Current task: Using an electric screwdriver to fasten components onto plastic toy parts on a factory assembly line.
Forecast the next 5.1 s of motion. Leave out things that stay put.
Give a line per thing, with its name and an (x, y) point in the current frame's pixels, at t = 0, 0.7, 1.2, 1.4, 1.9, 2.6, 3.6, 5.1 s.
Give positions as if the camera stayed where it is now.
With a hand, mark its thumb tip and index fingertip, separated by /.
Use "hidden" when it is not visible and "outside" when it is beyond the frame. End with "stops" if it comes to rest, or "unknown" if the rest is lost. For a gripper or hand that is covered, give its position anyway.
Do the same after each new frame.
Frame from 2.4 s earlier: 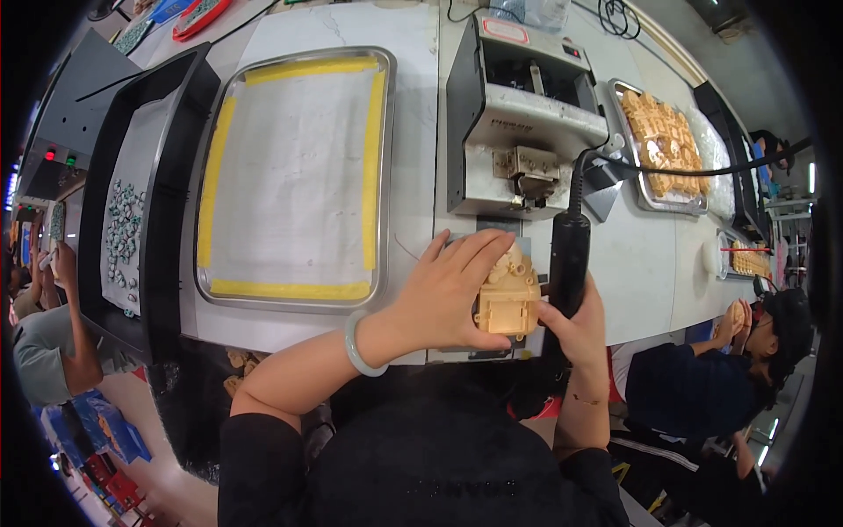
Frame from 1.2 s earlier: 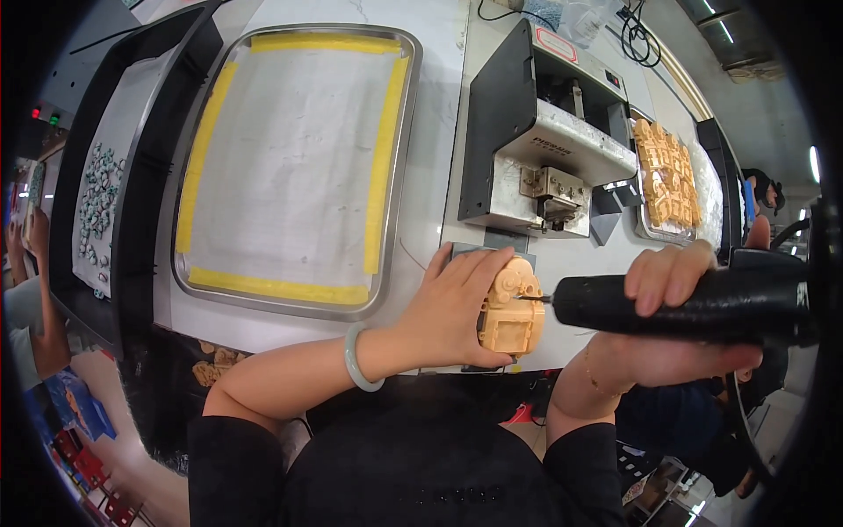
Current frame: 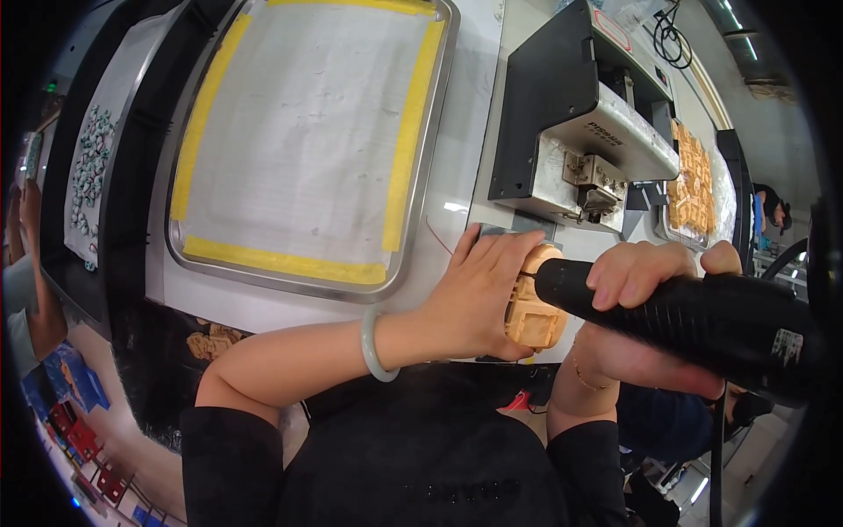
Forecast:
black electric screwdriver: (678, 320) (737, 238) (713, 345) (707, 340) (695, 348) (733, 242) (750, 248) (742, 225)
right hand: (712, 424)/(706, 235) (772, 328)/(766, 170) (748, 428)/(763, 272) (737, 426)/(753, 272) (716, 436)/(732, 295) (777, 323)/(768, 177) (785, 327)/(781, 189) (778, 303)/(744, 147)

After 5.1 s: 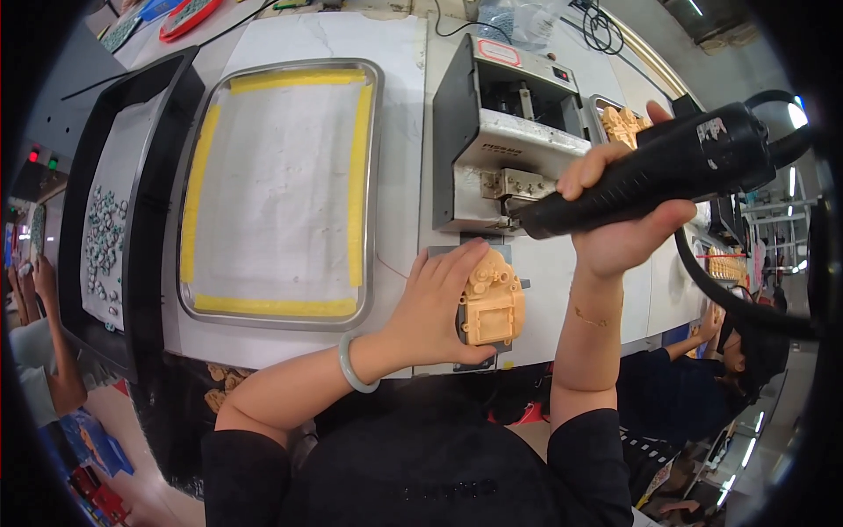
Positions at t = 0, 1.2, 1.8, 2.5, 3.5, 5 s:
black electric screwdriver: (648, 178) (626, 365) (612, 293) (532, 303) (556, 264) hidden
metal tray with yellow-taped liner: (279, 191) (279, 191) (279, 191) (279, 191) (279, 191) (693, 373)
left hand: (486, 348)/(482, 248) (489, 338)/(486, 247) (485, 345)/(490, 242) (473, 340)/(494, 249) (255, 396)/(244, 387) (634, 353)/(634, 316)
right hand: (706, 234)/(642, 104) (604, 467)/(606, 308) (577, 313)/(593, 255) (513, 305)/(513, 275) (558, 278)/(566, 249) (588, 442)/(610, 423)

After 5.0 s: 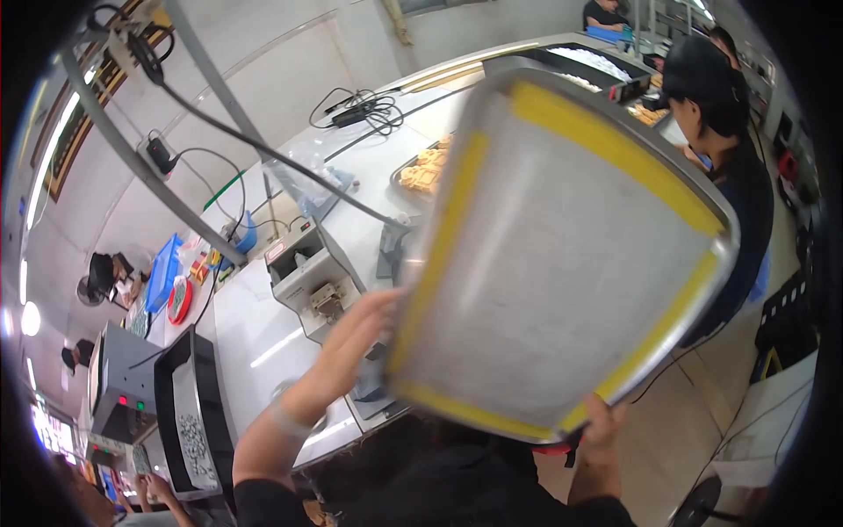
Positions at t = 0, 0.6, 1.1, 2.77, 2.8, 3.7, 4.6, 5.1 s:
metal tray with yellow-taped liner: (553, 257) (610, 302) (597, 301) (492, 176) (497, 178) (469, 161) (458, 163) (458, 163)
metal tray of orange toy bodies: (424, 171) (464, 167) (467, 165) (455, 90) (466, 90) (318, 436) (261, 396) (260, 366)
orange plastic toy body: hidden (452, 191) (452, 191) (382, 126) (386, 131) (284, 524) (283, 429) (290, 399)
left hand: (382, 324)/(400, 298) (435, 203)/(428, 201) (429, 194)/(414, 189) (323, 164)/(330, 154) (323, 170)/(331, 155) outside/(247, 506) (294, 455)/(285, 451) (309, 449)/(295, 438)
right hand: (586, 404)/(600, 368) (634, 411)/(647, 386) (633, 400)/(642, 378) (486, 177)/(496, 177) (489, 177)/(500, 179) (487, 175)/(495, 172) (454, 259)/(454, 234) (416, 312)/(418, 270)

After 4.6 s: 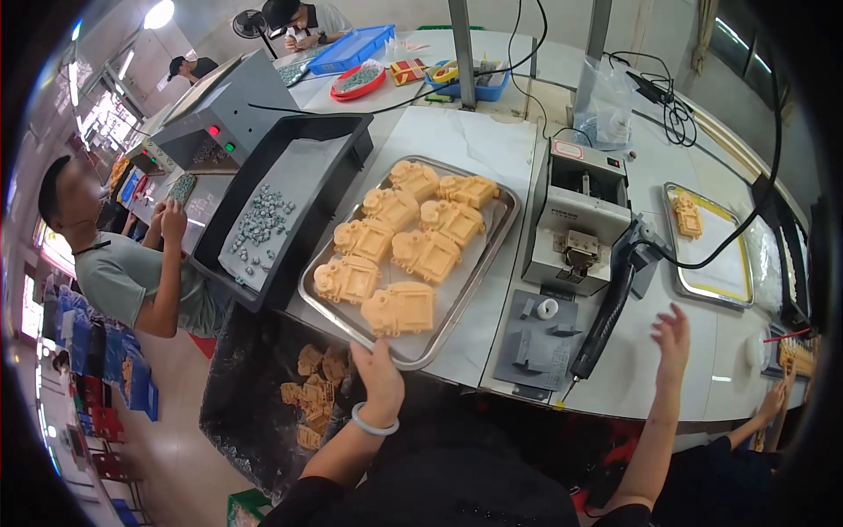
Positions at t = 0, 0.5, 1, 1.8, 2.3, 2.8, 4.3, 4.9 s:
black electric screwdriver: (603, 320) (610, 325) (647, 342) (666, 376) (672, 331) (667, 228) (627, 511) outside
metal tray of orange toy bodies: (410, 260) (438, 228) stops
orange plastic toy body: (399, 308) (435, 286) (442, 283) (554, 337) stops
left hand: (382, 339)/(373, 326) (409, 351)/(403, 327) (440, 314)/(443, 252) (547, 354)/(575, 362) (535, 371)/(560, 293) (535, 384)/(560, 299) (646, 386)/(668, 369) (685, 196)/(684, 176)
right hand: (665, 323)/(678, 303) (609, 328)/(638, 299) (656, 361)/(645, 317) (665, 407)/(666, 346) (694, 363)/(689, 293) (724, 242)/(700, 187) outside/(614, 499) outside/(658, 516)

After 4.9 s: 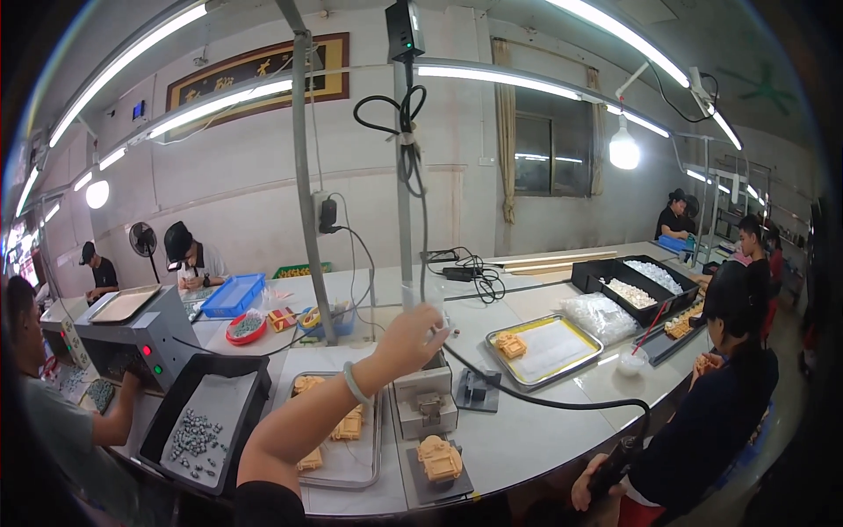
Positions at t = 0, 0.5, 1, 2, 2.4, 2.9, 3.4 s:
black electric screwdriver: (610, 474) (580, 432) (498, 406) (479, 374) stops
left hand: (442, 338)/(438, 331) (450, 451)/(463, 429) (401, 492)/(400, 467) (269, 470)/(279, 462) (127, 399)/(134, 405) (141, 364)/(142, 363) (114, 416)/(109, 408)
right hand: (615, 492)/(591, 472) (590, 408)/(566, 416) (501, 395)/(489, 403) (520, 437)/(524, 437) (518, 447)/(522, 446) (521, 444)/(526, 443) (535, 449)/(537, 433)

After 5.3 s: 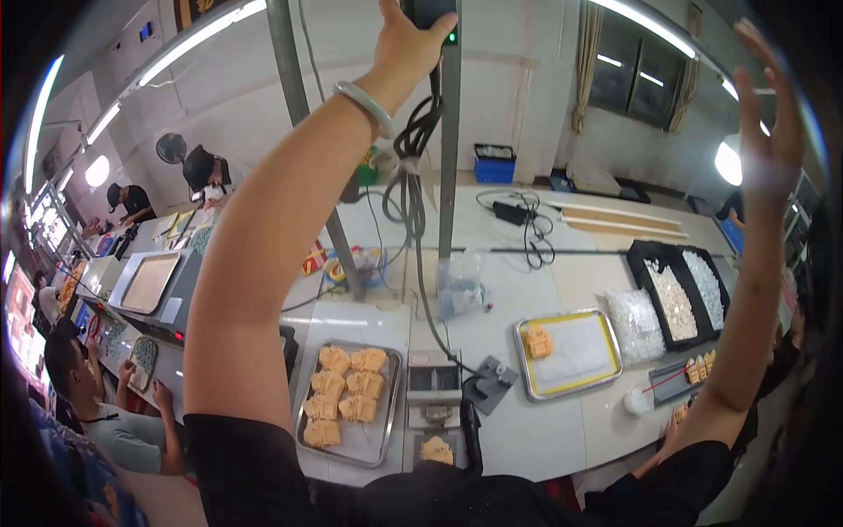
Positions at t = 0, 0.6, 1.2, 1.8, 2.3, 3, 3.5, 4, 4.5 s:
black electric screwdriver: (472, 437) (472, 437) (472, 437) (472, 437) (472, 437) (472, 437) (472, 437) (481, 433) (532, 468)
black power adapter with cable: (432, 16) (417, 76) outside (431, 72) (442, 113) (430, 119) hidden hidden hidden
left hand: (462, 16)/outside (448, 86)/(399, 51) outside (474, 93)/(425, 63) (474, 132)/(445, 113) (480, 188)/(457, 162) (389, 386)/(382, 352) (456, 396)/(461, 394) (487, 311)/(480, 310)
right hand: (733, 122)/(742, 78) (502, 358)/(500, 334) (598, 93)/(590, 76) outside (445, 341)/(456, 308) (463, 323)/(456, 317) (524, 384)/(520, 378) (477, 451)/(488, 431) (519, 491)/(516, 458)

